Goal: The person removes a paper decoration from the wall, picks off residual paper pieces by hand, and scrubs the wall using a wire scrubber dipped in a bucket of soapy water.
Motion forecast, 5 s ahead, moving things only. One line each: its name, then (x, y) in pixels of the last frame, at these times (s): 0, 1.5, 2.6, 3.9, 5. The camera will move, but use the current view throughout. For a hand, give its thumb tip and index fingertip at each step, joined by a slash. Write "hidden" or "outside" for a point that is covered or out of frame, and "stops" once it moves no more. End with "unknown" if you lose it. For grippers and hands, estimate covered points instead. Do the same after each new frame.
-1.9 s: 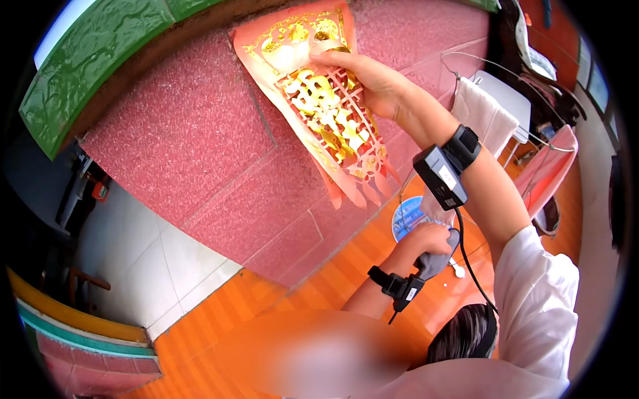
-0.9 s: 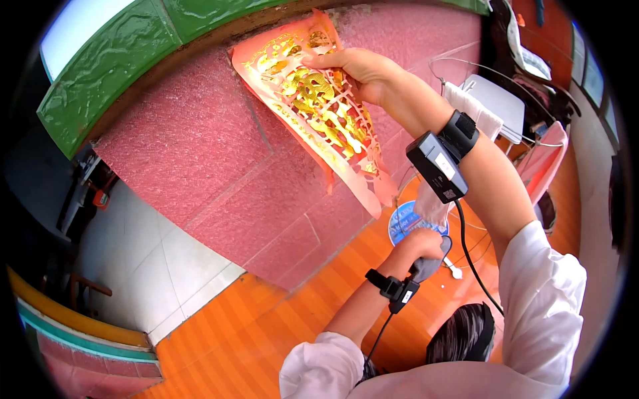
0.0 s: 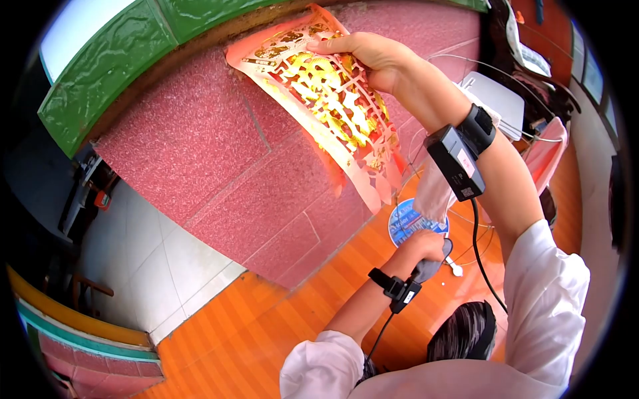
red and gold paper decoration: (324, 100) (409, 206) (417, 274) (402, 271) hidden
gray cleaning cloth: (429, 266) (430, 311) (314, 328) (317, 323) (356, 283)
left hand: (438, 257)/(433, 251) (425, 303)/(431, 301) (303, 327)/(305, 315) (312, 322)/(315, 314) (352, 280)/(359, 277)
right hand: (308, 49)/(306, 56) (401, 190)/(402, 180) (425, 259)/(428, 254) (415, 264)/(415, 256) outside

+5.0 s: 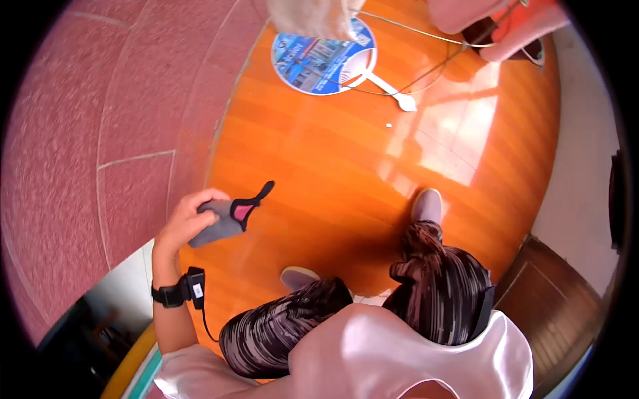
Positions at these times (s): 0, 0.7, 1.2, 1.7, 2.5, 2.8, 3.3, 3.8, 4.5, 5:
red and gold paper decoration: hidden (344, 171) (208, 216) (166, 221) (263, 385) outside (331, 376) (305, 374) (323, 362) (328, 363)
gray cleaning cloth: (225, 218) (236, 279) (254, 224) (213, 229) (257, 250) (264, 242) (283, 243) (290, 244) (294, 239) (279, 238)
left hand: (214, 219)/(227, 203) (231, 254)/(226, 228) (236, 199)/(231, 189) (192, 218)/(191, 209) (260, 389)/(259, 392) outside (327, 384)/(322, 393) (302, 344)/(292, 347) (327, 353)/(323, 354) (323, 359)/(320, 359)
right hand: (465, 288)/(466, 285) (354, 144)/(347, 140) (235, 195)/(206, 174) (222, 244)/(198, 221) (246, 253)/(250, 240) (253, 243)/(258, 230) (274, 246)/(279, 233) (282, 247)/(284, 233) (286, 240)/(288, 228) (274, 241)/(275, 228)

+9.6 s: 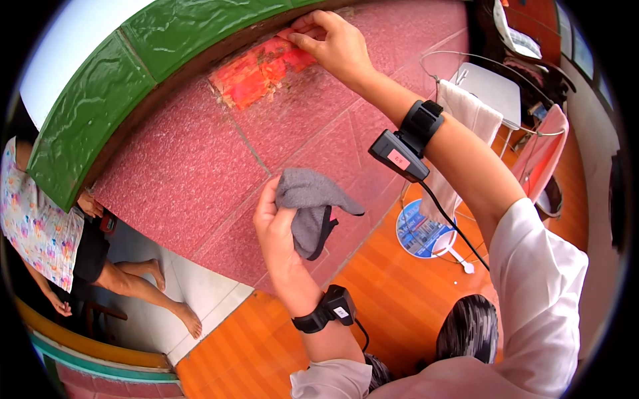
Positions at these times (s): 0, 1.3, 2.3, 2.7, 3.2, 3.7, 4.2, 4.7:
gray cleaning cloth: (313, 206) (300, 211) (309, 206) (305, 207) (306, 207) (301, 210) (296, 213) (291, 233)
small red paper scrap: hidden hidden hidden hidden hidden (302, 26) (310, 174) (372, 280)
right hand: (291, 39)/(299, 30) (234, 99)/(238, 88) (346, 6)/(350, 9) (336, 12)/(340, 14) (313, 22)/(319, 21) (302, 22)/(312, 24) (318, 170)/(321, 163) (306, 36)/(311, 22)

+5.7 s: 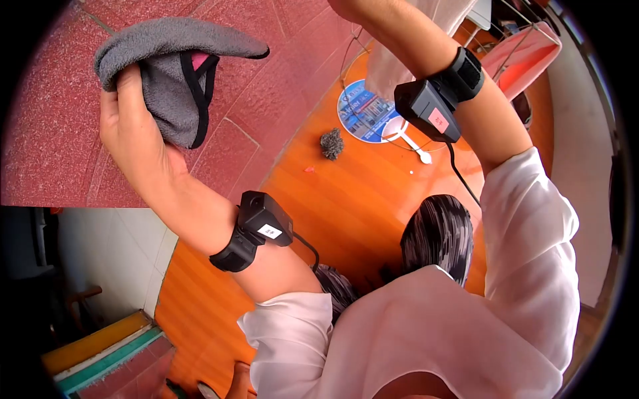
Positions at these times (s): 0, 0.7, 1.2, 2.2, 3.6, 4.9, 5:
gray cleaning cloth: (172, 75) (154, 70) (258, 54) (301, 222) (335, 151) (404, 152) (419, 153)
steel wire scrubber: (332, 144) (349, 157) outside outside (364, 118) (436, 149) (450, 152)
brown bucket: (520, 110) (520, 110) (520, 110) (520, 110) (508, 104) (477, 190) (476, 194)
left hand: (128, 58)/(146, 51) (106, 43)/(113, 45) (234, 41)/outside (343, 194)/(316, 116) (340, 141)/(344, 133) (411, 155)/(423, 154) (426, 155)/(437, 155)
right hand: outside (360, 168)/(352, 166) (290, 7)/outside (214, 7)/outside (512, 115)/(506, 117) (480, 228)/(471, 230) (479, 231)/(469, 236)

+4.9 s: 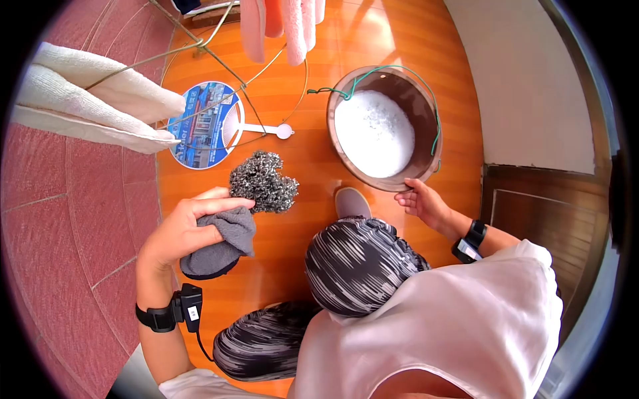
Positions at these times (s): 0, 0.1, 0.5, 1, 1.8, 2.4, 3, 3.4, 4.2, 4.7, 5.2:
gray cleaning cloth: (220, 240) (234, 231) (340, 182) (107, 220) (46, 287) (53, 335) hidden hidden hidden hidden hidden
steel wire scrubber: (263, 183) (285, 172) (392, 134) (370, 134) (386, 114) (415, 105) (405, 132) (393, 137) hidden hidden hidden
left hand: (232, 234)/(251, 208) (246, 223)/(268, 197) (354, 173)/(376, 154) (76, 222)/(90, 162) unknown
right hand: (412, 177)/(403, 185) (414, 182)/(404, 195) (407, 124)/(387, 112) (383, 138)/(367, 130) (390, 120)/(381, 101) (410, 106)/(393, 94) (409, 129)/(400, 118) (402, 137)/(385, 135) unknown

